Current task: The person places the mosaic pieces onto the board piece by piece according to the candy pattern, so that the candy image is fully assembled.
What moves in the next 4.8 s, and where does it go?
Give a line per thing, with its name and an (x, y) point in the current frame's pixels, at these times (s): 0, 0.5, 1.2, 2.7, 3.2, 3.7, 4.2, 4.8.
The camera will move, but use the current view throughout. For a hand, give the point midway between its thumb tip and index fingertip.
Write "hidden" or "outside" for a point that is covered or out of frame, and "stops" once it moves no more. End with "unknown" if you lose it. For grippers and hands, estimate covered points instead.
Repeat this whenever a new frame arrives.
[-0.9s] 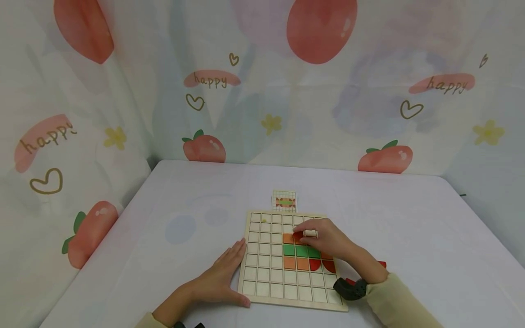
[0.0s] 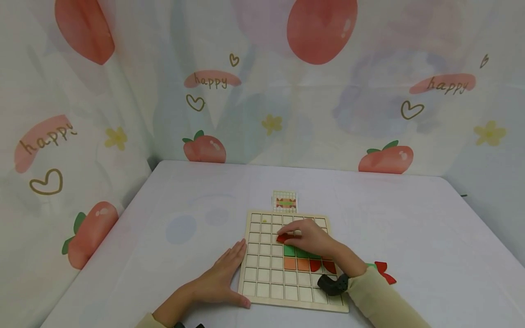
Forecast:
right hand: (289, 239) (284, 239) (284, 240) (326, 243) (346, 250) (359, 257) (373, 264) (375, 266)

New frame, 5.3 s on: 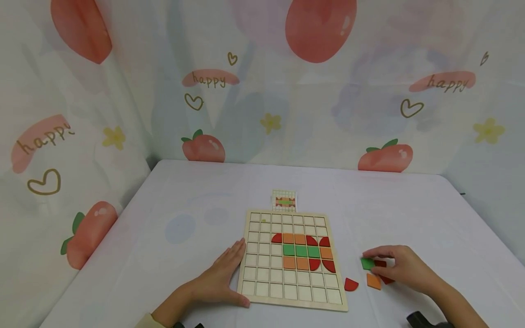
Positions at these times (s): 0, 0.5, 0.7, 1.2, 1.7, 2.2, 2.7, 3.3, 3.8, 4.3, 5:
green square tile: (367, 263) (365, 261) (361, 258) (345, 250) (332, 246) (317, 244) (306, 243) (291, 244) (281, 251) (279, 250) (277, 249)
right hand: (372, 263) (370, 260) (367, 255) (352, 249) (340, 246) (325, 244) (314, 243) (299, 243) (289, 250) (286, 249) (284, 249)

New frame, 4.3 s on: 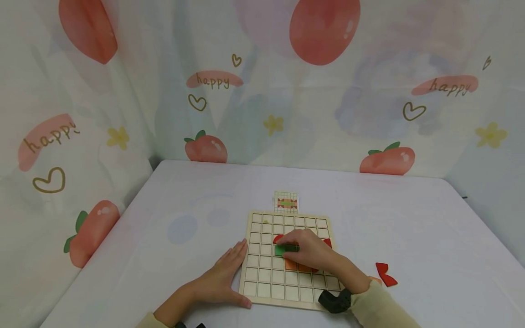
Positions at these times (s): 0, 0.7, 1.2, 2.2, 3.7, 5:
right hand: (288, 250) (286, 250) (289, 248) (333, 257) (359, 284) (355, 277)

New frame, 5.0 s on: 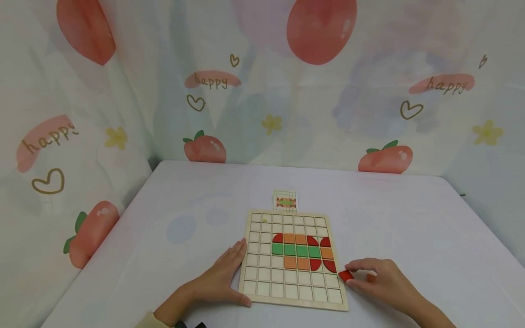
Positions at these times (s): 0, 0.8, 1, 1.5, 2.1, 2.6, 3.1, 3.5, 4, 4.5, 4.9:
red quarter-circle tile: (346, 276) (317, 265) (311, 264) (294, 261) (281, 261) stops
right hand: (353, 275) (325, 266) (318, 263) (302, 261) (289, 261) (287, 262) (288, 263) (287, 261) (287, 261) (299, 255) (318, 252)

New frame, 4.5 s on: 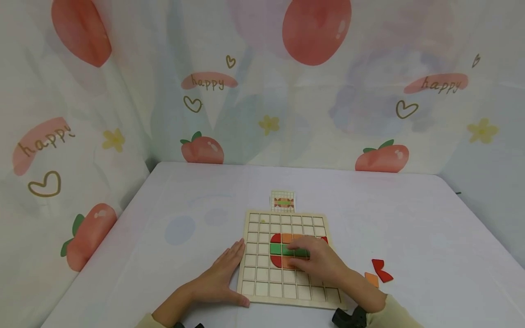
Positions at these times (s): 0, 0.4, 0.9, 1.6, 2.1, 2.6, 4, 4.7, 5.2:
red quarter-circle tile: (378, 264) (378, 264) (378, 264) (378, 264) (377, 263) (375, 260) (367, 255) (335, 241) (317, 234)
right hand: (297, 254) (315, 252) (345, 248) (383, 251) (385, 257) (382, 258) (371, 252) (340, 238) (322, 233)

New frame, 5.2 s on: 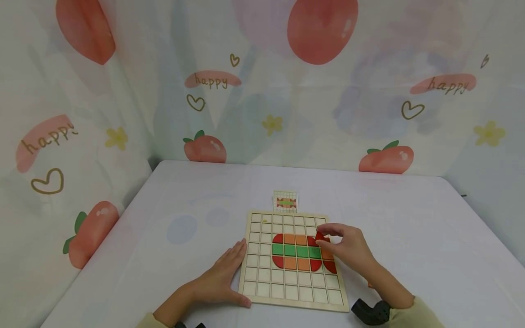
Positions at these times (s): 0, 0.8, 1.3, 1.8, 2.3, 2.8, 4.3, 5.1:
red quarter-circle tile: (320, 236) (287, 232) (274, 236) (270, 235) (266, 235) stops
right hand: (325, 234) (292, 231) (279, 235) (275, 234) (271, 234) (270, 235) (307, 240) (343, 253)

